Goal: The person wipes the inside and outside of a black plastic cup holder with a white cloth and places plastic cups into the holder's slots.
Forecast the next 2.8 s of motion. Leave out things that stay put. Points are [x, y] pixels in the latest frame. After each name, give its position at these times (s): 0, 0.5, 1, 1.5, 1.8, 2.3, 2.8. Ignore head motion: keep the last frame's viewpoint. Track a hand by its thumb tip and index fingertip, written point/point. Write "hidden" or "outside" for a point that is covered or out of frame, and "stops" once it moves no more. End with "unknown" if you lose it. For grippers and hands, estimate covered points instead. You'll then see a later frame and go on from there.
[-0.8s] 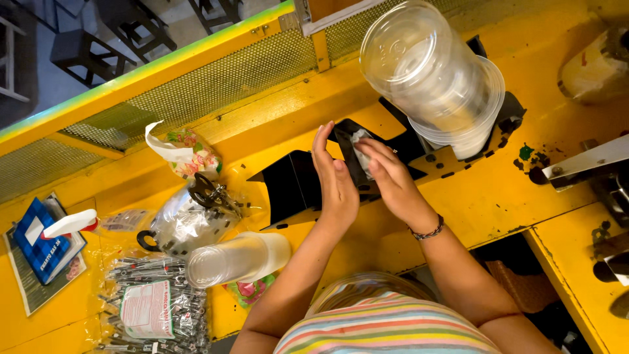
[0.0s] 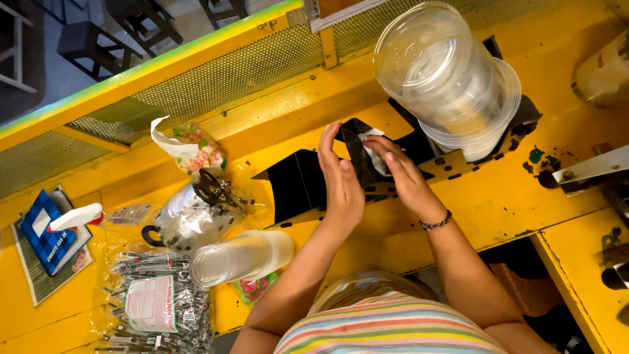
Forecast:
crumpled white cloth: [374, 150] [379, 156] [351, 142] [363, 163] [350, 130] [373, 159] [380, 161]
right hand: [388, 153]/[367, 144] [384, 150]/[374, 146] [358, 155]/[349, 137] [382, 184]/[360, 165] [355, 160]/[339, 142] [380, 166]/[368, 150] [386, 177]/[393, 149]

